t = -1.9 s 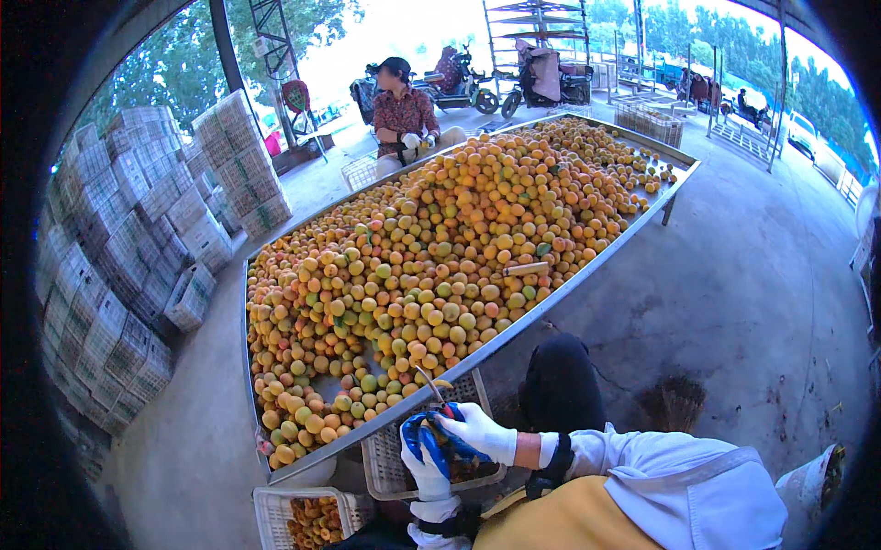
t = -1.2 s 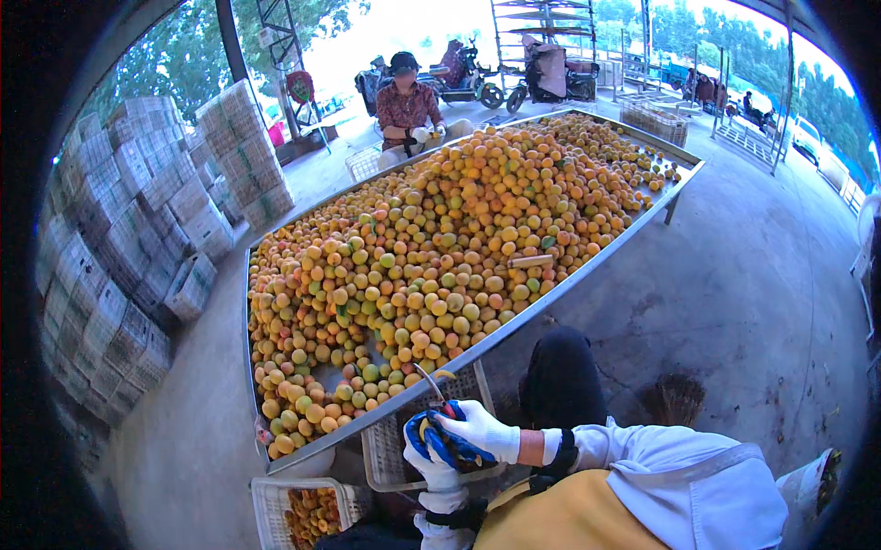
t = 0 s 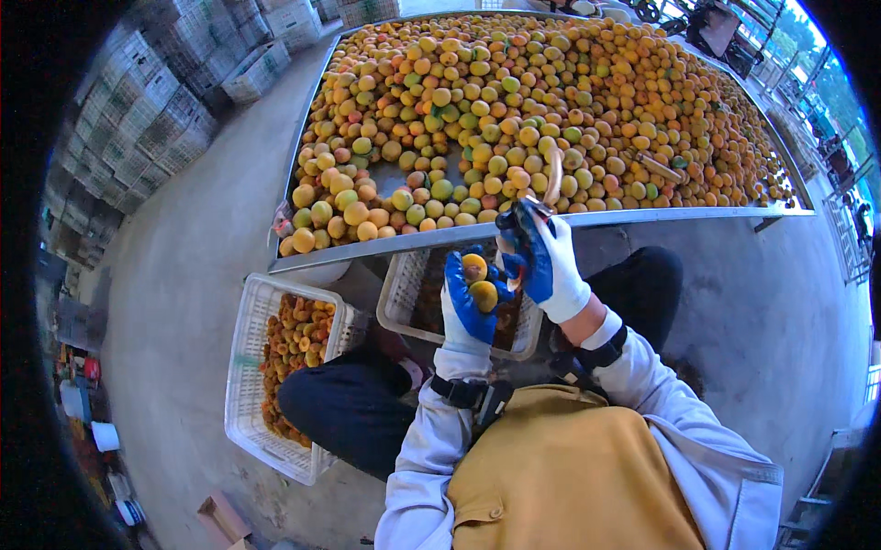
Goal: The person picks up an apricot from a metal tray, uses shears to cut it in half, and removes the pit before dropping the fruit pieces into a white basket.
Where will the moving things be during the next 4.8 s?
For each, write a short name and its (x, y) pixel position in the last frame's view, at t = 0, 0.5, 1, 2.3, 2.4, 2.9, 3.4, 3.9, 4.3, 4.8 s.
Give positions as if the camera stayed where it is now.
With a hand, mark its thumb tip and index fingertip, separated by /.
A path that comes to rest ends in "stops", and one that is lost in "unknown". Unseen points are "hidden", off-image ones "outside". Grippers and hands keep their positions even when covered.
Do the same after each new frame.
curved-blade cutter with red and black handle: (545, 201) (569, 235) (566, 214) (559, 278) (555, 282) (555, 238) (558, 295) (606, 259) (532, 262) (519, 274)
yellow-orange apricot: (479, 280) (509, 296) (508, 287) (507, 317) (502, 319) (508, 300) (514, 328) (506, 289) (510, 270) (503, 290)
left hand: (458, 262)/(478, 258) (489, 262)/(505, 262) (490, 268)/(500, 264) (537, 296)/(535, 269) (536, 307)/(526, 273) (492, 273)/(502, 278) (509, 291)/(526, 278) (506, 267)/(509, 262) (509, 279)/(500, 253) (505, 300)/(498, 271)
right hand: (523, 207)/(507, 211) (524, 232)/(520, 220) (547, 204)/(539, 230) (522, 286)/(513, 273) (516, 290)/(508, 277) (532, 234)/(514, 240) (518, 302)/(512, 287) (563, 252)/(551, 250) (516, 273)/(509, 287) (503, 295)/(495, 299)

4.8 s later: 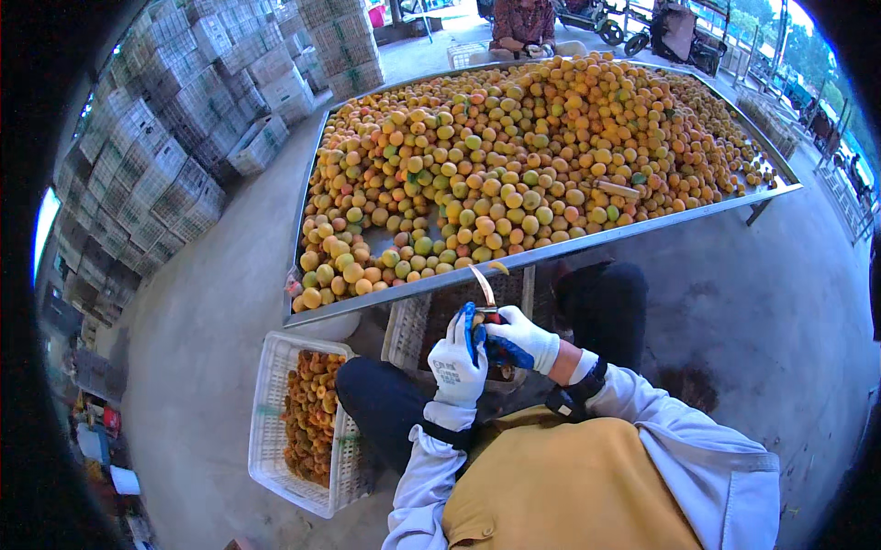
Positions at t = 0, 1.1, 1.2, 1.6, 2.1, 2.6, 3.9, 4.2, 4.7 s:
curved-blade cutter with red and black handle: (491, 307) (475, 301) (473, 300) (482, 305) (489, 307) (486, 304) (509, 286) (498, 303) (485, 300)
yellow-orange apricot: (478, 322) (291, 352) (291, 366) hidden hidden hidden hidden hidden hidden
left hand: (479, 329)/(469, 305) (274, 341)/(280, 339) (271, 352)/(265, 350) (390, 212)/(376, 188) (441, 209)/(430, 193) (440, 164)/(448, 154) (457, 261)/(462, 240) (464, 270)/(465, 246) (479, 274)/(471, 248)
right hand: (478, 326)/(473, 331) (474, 319)/(475, 304) (473, 317)/(477, 303) (482, 319)/(485, 308) (490, 321)/(493, 310) (488, 316)/(492, 308) (500, 303)/(504, 304) (490, 318)/(497, 317) (483, 311)/(486, 307)

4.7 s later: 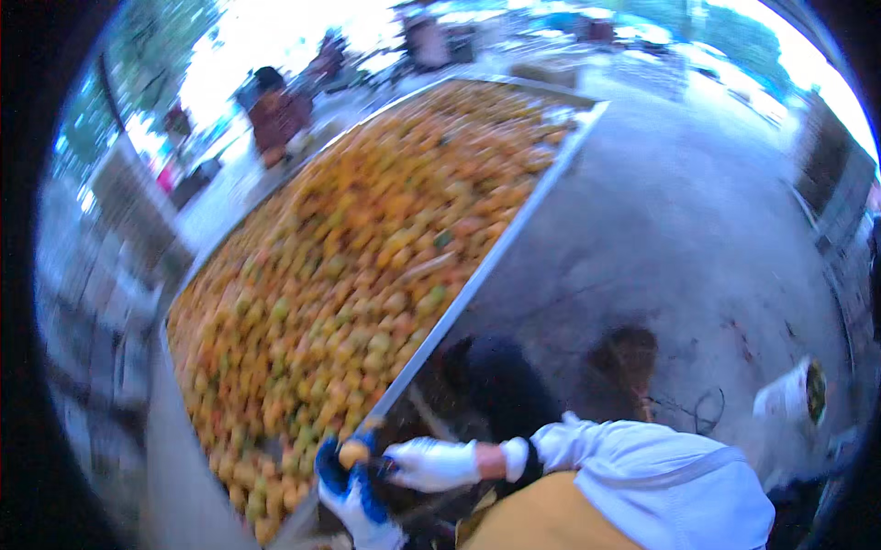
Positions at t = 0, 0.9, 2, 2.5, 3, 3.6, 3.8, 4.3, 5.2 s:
curved-blade cutter with red and black handle: (384, 465) (401, 442) (402, 436) (406, 440) (403, 435) (396, 415) (390, 416) (381, 417) (396, 411)
orange apricot: (354, 454) (381, 428) (385, 423) (391, 429) (382, 432) (391, 446) hidden hidden (381, 443)
left hand: (359, 462)/(337, 439) (378, 418)/(393, 420) (398, 431)/(400, 428) (401, 434)/(405, 427) (396, 437)/(396, 425) (398, 447)/(374, 434) (393, 441)/(373, 429) (406, 403)/(398, 387) (365, 453)/(376, 439)
right hand: (390, 476)/(390, 469) (396, 454)/(400, 456) (403, 453)/(406, 456) (397, 454)/(396, 459) (397, 453)/(398, 459) (384, 426)/(377, 434) (375, 430)/(373, 433) (370, 431)/(380, 421) (384, 424)/(382, 425)

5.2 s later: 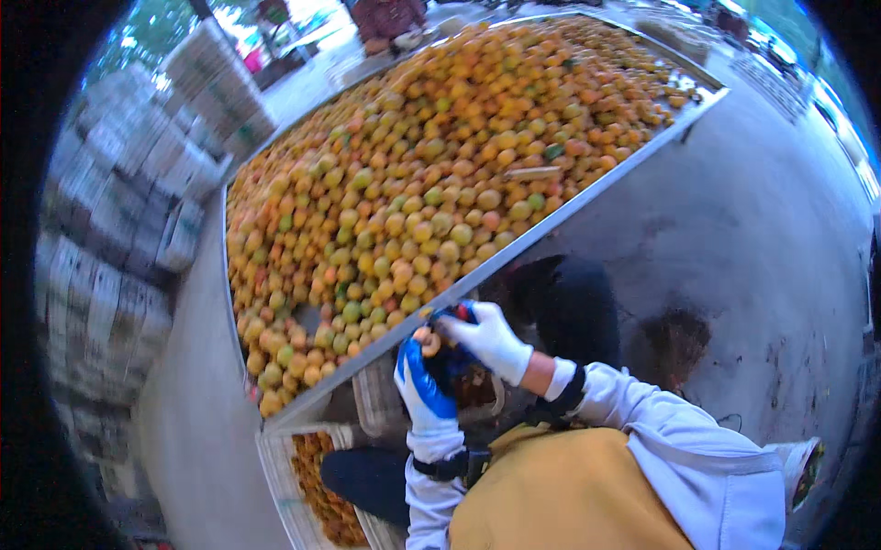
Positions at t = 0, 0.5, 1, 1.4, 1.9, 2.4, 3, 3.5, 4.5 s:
curved-blade cutter with red and black handle: (454, 311) (430, 339) (450, 284) (463, 317) (465, 279) (462, 281) (443, 338) (440, 348) (440, 355)
orange apricot: (428, 341) (416, 369) (432, 369) (439, 375) (442, 369) (446, 375) hidden hidden hidden
left hand: (407, 347)/(424, 335) (412, 368)/(417, 357) (403, 363)/(434, 357) (415, 364)/(430, 352) (418, 362)/(436, 350) (422, 355)/(438, 347) (413, 350)/(412, 348) (279, 452)/(259, 451) (329, 238)/(332, 226)
right hand: (438, 321)/(435, 322) (425, 349)/(424, 345) (424, 287)/(423, 310) (421, 331)/(415, 320) (444, 273)/(452, 304) (445, 278)/(450, 307) (436, 361)/(428, 355) (435, 364)/(435, 355) (439, 367)/(442, 359)

